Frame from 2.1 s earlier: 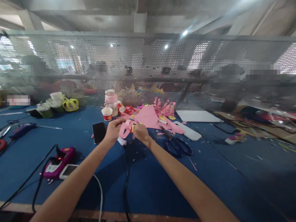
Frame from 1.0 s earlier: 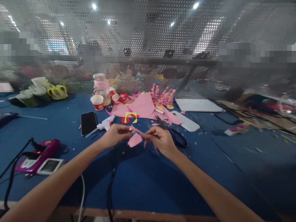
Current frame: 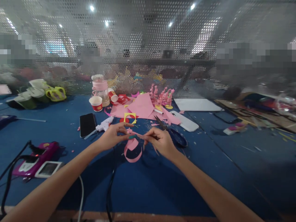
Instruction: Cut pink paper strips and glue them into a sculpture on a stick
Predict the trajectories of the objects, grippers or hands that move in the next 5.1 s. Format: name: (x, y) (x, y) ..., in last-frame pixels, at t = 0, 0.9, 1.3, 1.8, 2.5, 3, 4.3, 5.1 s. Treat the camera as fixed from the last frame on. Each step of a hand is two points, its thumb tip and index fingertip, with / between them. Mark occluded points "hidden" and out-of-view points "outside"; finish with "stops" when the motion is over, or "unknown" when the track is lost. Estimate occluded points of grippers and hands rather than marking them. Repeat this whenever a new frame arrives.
pink paper strip on a stick: (133, 142) (132, 143) (133, 143) (132, 142) (133, 141) (134, 132) (129, 139) (136, 131)
left hand: (133, 136)/(135, 128) (130, 136)/(135, 128) (131, 136)/(135, 129) (129, 136)/(134, 123) (128, 134)/(134, 121) (133, 134)/(131, 115) (133, 133)/(129, 117) (127, 130)/(126, 130)
right hand: (143, 135)/(144, 139) (143, 136)/(143, 136) (143, 135)/(141, 133) (143, 136)/(138, 133) (143, 136)/(139, 131) (140, 135)/(140, 127) (135, 138)/(139, 127) (141, 131)/(146, 124)

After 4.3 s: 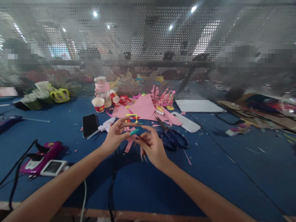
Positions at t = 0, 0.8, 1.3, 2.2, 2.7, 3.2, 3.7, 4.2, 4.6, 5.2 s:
pink paper strip on a stick: (131, 139) (138, 131) (136, 131) (133, 134) (133, 135) (131, 138) (131, 138) (138, 131) stops
left hand: (134, 133)/(131, 117) (128, 131)/(128, 130) (130, 130)/(126, 132) (134, 131)/(133, 124) (134, 133)/(134, 127) (134, 132)/(134, 127) (135, 134)/(131, 127) (123, 122)/(123, 122) (127, 128)/(126, 129) (121, 118)/(118, 128)
right hand: (136, 138)/(140, 127) (142, 131)/(147, 124) (142, 132)/(146, 124) (134, 139)/(140, 126) (135, 138)/(140, 127) (135, 137)/(140, 127) (136, 137)/(141, 128) (142, 133)/(147, 124) (143, 133)/(145, 126) (142, 134)/(144, 127)

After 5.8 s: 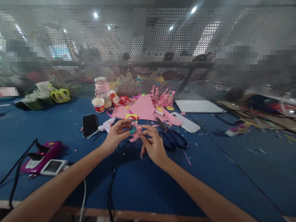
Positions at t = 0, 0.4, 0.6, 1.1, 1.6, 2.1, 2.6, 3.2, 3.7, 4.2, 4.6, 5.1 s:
pink paper strip on a stick: (136, 133) (136, 133) (135, 133) (131, 135) (129, 139) (129, 139) (130, 137) (126, 141) stops
left hand: (133, 131)/(132, 122) (132, 132)/(131, 122) (132, 132)/(131, 122) (133, 138)/(136, 121) (133, 138)/(136, 132) (133, 137)/(135, 132) (135, 138)/(135, 126) (134, 136)/(134, 130) (133, 136)/(133, 129) (134, 136)/(133, 131) stops
right hand: (140, 135)/(141, 127) (139, 136)/(140, 128) (139, 136)/(140, 128) (136, 140)/(141, 129) (136, 141)/(140, 127) (136, 141)/(140, 128) (138, 139)/(142, 126) (135, 141)/(140, 127) (136, 141)/(138, 129) (136, 141)/(134, 132) stops

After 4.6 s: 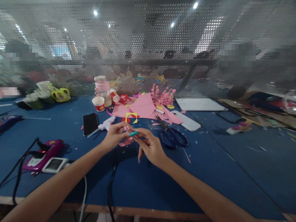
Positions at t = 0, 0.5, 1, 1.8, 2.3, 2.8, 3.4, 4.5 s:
pink paper strip on a stick: (127, 138) (128, 139) (129, 141) (129, 141) (129, 141) (131, 137) (129, 138) (134, 135)
left hand: (134, 134)/(133, 130) (134, 134)/(133, 131) (135, 134)/(132, 131) (135, 135)/(133, 131) (132, 134)/(130, 131) (130, 132)/(130, 123) (131, 130)/(128, 133) (124, 124)/(125, 127)
right hand: (135, 139)/(133, 131) (136, 139)/(134, 131) (136, 139)/(134, 132) (136, 139)/(134, 132) (136, 139)/(135, 132) (139, 134)/(141, 127) (136, 136)/(139, 130) (140, 132)/(145, 125)

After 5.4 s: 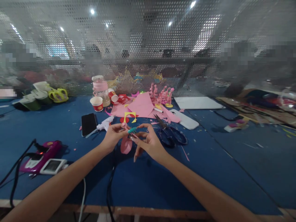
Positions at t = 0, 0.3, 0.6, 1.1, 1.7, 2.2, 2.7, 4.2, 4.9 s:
pink paper strip on a stick: (127, 140) (126, 140) (122, 141) (124, 140) (126, 138) (127, 136) (129, 135) (126, 130) (128, 129)
left hand: (133, 132)/(130, 130) (130, 129)/(126, 128) (129, 127)/(128, 125) (134, 132)/(133, 128) (134, 132)/(133, 128) (134, 133)/(133, 129) (134, 134)/(131, 125) (135, 134)/(133, 129) (136, 137)/(133, 124)
right hand: (133, 138)/(139, 129) (136, 134)/(134, 139) (134, 137)/(134, 146) (130, 140)/(134, 145) (132, 144)/(135, 147) (132, 143)/(132, 147) (132, 143)/(136, 142) (131, 141)/(134, 145) (132, 141)/(140, 139)

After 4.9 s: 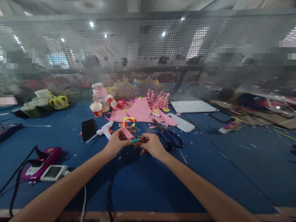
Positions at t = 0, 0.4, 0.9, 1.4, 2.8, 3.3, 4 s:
pink paper strip on a stick: (128, 134) (131, 126) (132, 127) (132, 127) (130, 125) (129, 126) (128, 126)
left hand: (136, 141)/(133, 128) (134, 142)/(128, 124) (134, 140)/(128, 122) (132, 137)/(127, 122) (125, 134)/(126, 130) (128, 133)/(124, 129) (129, 135)/(120, 125)
right hand: (132, 145)/(140, 143) (133, 141)/(136, 141) (133, 139)/(133, 139) (133, 138)/(130, 140) (132, 139)/(129, 140) (131, 140)/(129, 143) (131, 139)/(129, 144)

